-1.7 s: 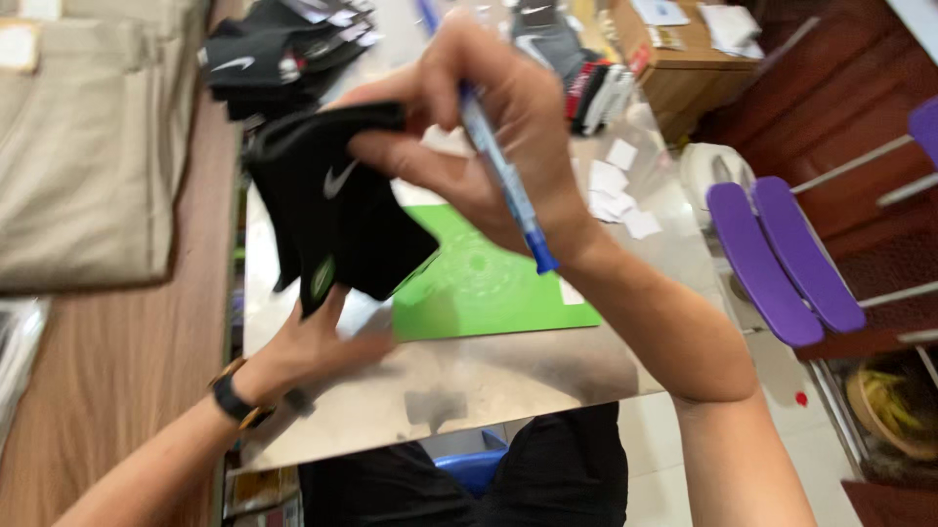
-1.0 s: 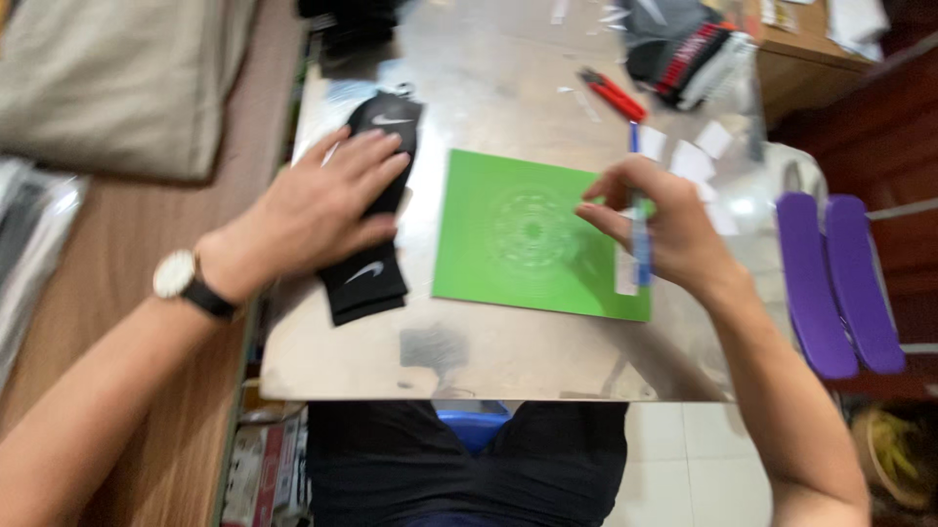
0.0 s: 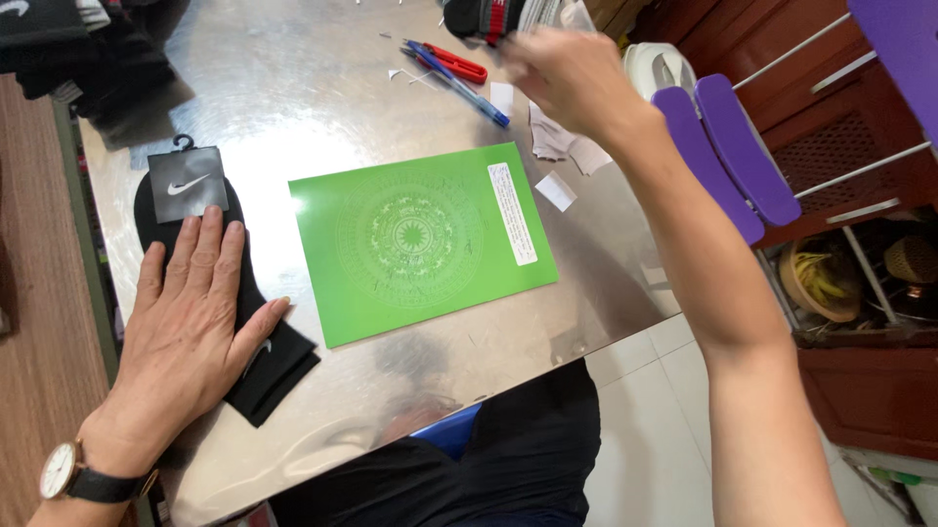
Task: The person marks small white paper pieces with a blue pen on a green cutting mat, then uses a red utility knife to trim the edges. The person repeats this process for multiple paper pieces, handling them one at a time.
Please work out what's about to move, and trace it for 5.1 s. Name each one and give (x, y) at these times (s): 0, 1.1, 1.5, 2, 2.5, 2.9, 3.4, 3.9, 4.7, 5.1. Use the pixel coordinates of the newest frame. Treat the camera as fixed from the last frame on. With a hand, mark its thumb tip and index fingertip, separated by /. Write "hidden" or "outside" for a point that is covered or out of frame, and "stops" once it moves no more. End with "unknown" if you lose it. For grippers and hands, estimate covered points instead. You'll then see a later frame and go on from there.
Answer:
pile of white paper squares: (557, 138) (564, 127) (568, 140) (573, 150) (574, 144) (570, 146) (551, 126) stops
left hand: (285, 307)/(235, 228) (269, 315)/(224, 239) (274, 310)/(224, 229) (278, 306)/(235, 233) (290, 299)/(245, 223) (271, 315)/(222, 238) (272, 321)/(224, 243) (272, 320)/(226, 241) (272, 318)/(225, 244) (263, 316)/(215, 240)
right hand: (502, 69)/(497, 51) (545, 155)/(563, 129) (569, 140)/(567, 125) (587, 147)/(580, 124) (588, 141)/(592, 140) (590, 131)/(602, 132) (593, 129)/(596, 122) (562, 158)/(569, 146) (587, 128)/(587, 123) (576, 112)/(580, 108)

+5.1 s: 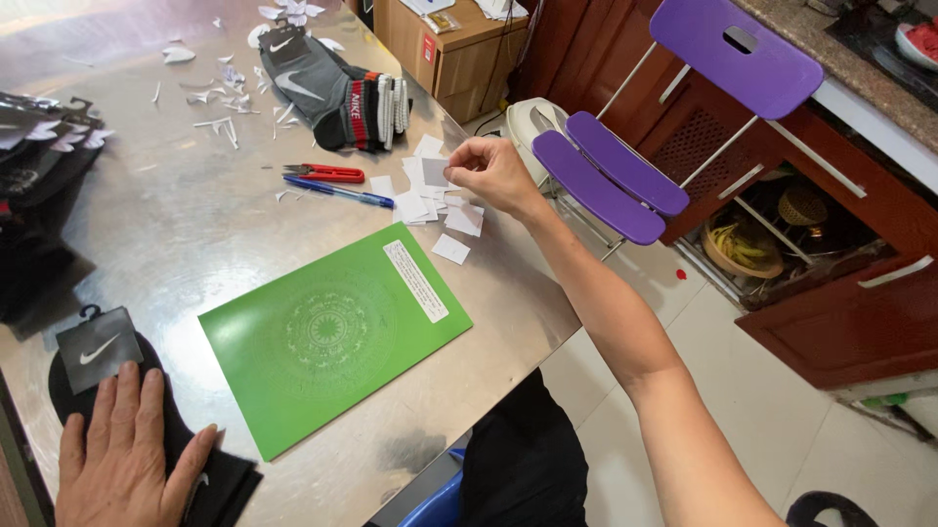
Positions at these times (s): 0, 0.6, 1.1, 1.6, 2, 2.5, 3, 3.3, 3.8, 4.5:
small white paper piece: (435, 171) (310, 281) (264, 305) (284, 309) (280, 326) (276, 325) (277, 323) (300, 297) (292, 286) (306, 285)
left hand: (210, 432)/(148, 374) (290, 383)/(253, 326) (260, 328)/(259, 320) (273, 340)/(272, 325) (268, 339)/(267, 326) (261, 340)/(261, 319) (270, 342)/(262, 317) (281, 312)/(286, 302) (287, 293)/(287, 282) (283, 289)/(291, 290)
right hand: (445, 172)/(448, 168) (335, 267)/(327, 257) (288, 306)/(283, 298) (296, 311)/(289, 304) (289, 317)/(284, 312) (300, 313)/(281, 313) (293, 323)/(276, 311) (308, 294)/(298, 289) (311, 276)/(303, 274) (313, 269)/(312, 276)

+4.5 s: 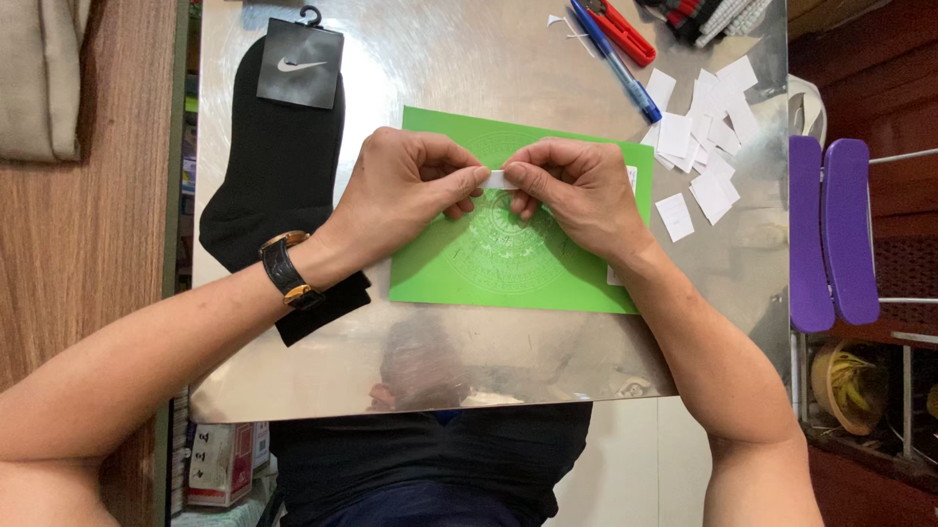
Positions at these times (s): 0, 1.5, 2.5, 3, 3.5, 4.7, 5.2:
red thread snips: (620, 29) (620, 29) (620, 29) (611, 18) (595, 44) (490, 133) (490, 135)
small white paper piece: (497, 180) (496, 168) (482, 166) (485, 175) (492, 148) (454, 58) (453, 64)
left hand: (478, 174)/(479, 175) (474, 160)/(477, 166) (482, 175)/(491, 172) (481, 181)/(484, 174) (478, 143)/(489, 143) (449, 77)/(448, 50) (447, 83)/(446, 56)
right hand: (515, 168)/(506, 171) (521, 168)/(519, 166) (512, 177)/(509, 172) (599, 18)/outside (604, 32)/(570, 19) (502, 122)/(461, 143) (498, 128)/(466, 151)

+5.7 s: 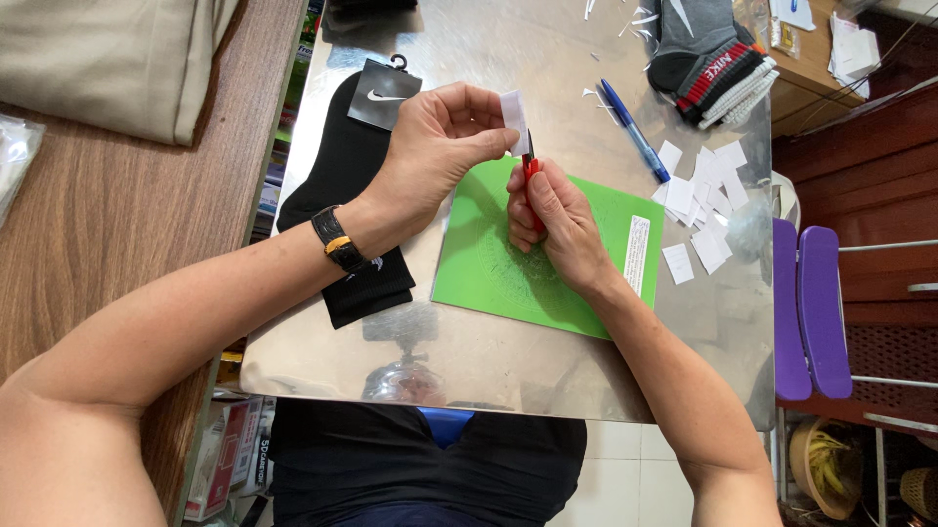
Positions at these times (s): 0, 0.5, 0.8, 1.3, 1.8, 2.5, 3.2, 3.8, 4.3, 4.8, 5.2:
red thread snips: (532, 180) (532, 178) (533, 177) (535, 179) (534, 178) (536, 175) (537, 175) (538, 175) (540, 171) (564, 174) (540, 176)
small white paper piece: (514, 123) (513, 126) (513, 127) (513, 126) (513, 129) (517, 138) (518, 146) (521, 156) (522, 162) (496, 122) (513, 139)
left hand: (509, 136)/(509, 117) (507, 129)/(510, 124) (511, 133)/(517, 140) (510, 133)/(517, 137) (511, 135)/(515, 140) (512, 143)/(518, 147) (508, 138)/(515, 144) (513, 150)/(519, 156) (515, 156)/(521, 162) (494, 115)/(501, 118) (508, 132)/(515, 133)
right hand: (542, 174)/(513, 193) (540, 174)/(515, 196) (542, 173)/(517, 196) (544, 173)/(517, 194) (542, 174)/(520, 196) (544, 172)/(520, 194) (544, 172)/(522, 196) (544, 173)/(518, 193) (551, 169)/(523, 189) (577, 151)/(544, 176) (555, 167)/(522, 179)

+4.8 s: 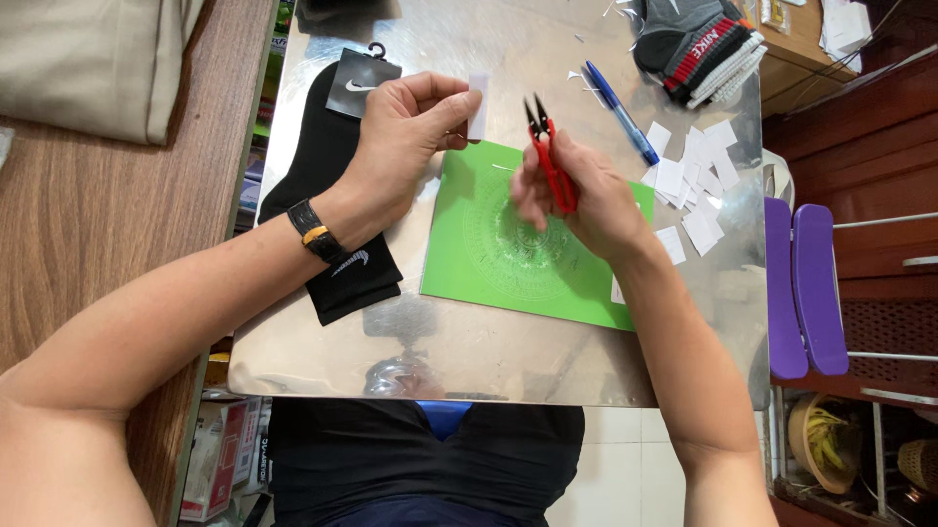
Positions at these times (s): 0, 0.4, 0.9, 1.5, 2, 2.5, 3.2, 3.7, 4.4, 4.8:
red thread snips: (550, 158) (525, 161) (516, 164) (518, 162) (521, 160) (523, 160) (564, 124) (552, 139) (522, 159) (524, 162)
small white paper piece: (478, 107) (496, 124) (503, 140) (501, 141) (496, 145) (496, 157) (490, 108) (493, 128) (497, 134) (500, 147)
left hand: (476, 100)/(484, 102) (491, 117)/(498, 118) (496, 133)/(505, 134) (496, 133)/(505, 136) (495, 136)/(502, 134) (496, 145)/(500, 146) (485, 108)/(492, 109) (486, 138)/(490, 106) (491, 134)/(501, 124) (495, 145)/(503, 139)
right hand: (563, 134)/(530, 161) (540, 151)/(508, 165) (525, 162)/(494, 175) (529, 161)/(498, 178) (531, 160)/(509, 185) (534, 161)/(517, 189) (582, 100)/(538, 118) (563, 110)/(528, 119) (533, 148)/(504, 168) (536, 151)/(509, 177)

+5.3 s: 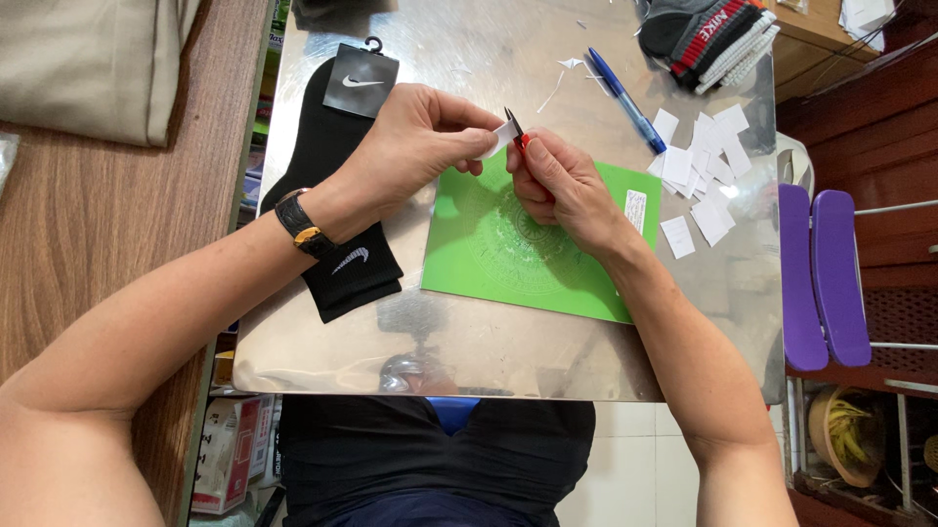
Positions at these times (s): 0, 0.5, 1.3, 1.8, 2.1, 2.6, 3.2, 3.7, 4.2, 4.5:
red thread snips: (525, 151) (561, 134) (539, 152) (521, 160) (522, 159) (521, 157) (528, 155) (531, 155) (532, 158) (587, 113)
small white paper piece: (500, 138) (512, 145) (492, 123) (488, 114) (489, 116) (489, 118) (490, 125) (497, 135) (497, 139) (517, 215)
left hand: (493, 137)/(504, 131) (501, 144)/(506, 126) (489, 127)/(491, 136) (482, 115)/(488, 122) (484, 118)/(490, 123) (487, 120)/(493, 125) (489, 126)/(496, 133) (497, 138)/(497, 149) (496, 145)/(497, 153) (514, 220)/(514, 221)
right hand: (536, 141)/(515, 171) (533, 140)/(527, 148) (553, 137)/(516, 154) (539, 144)/(503, 171) (538, 144)/(506, 172) (539, 144)/(510, 177) (538, 148)/(526, 182) (540, 151)/(528, 186) (540, 154)/(537, 190) (599, 85)/(562, 122)

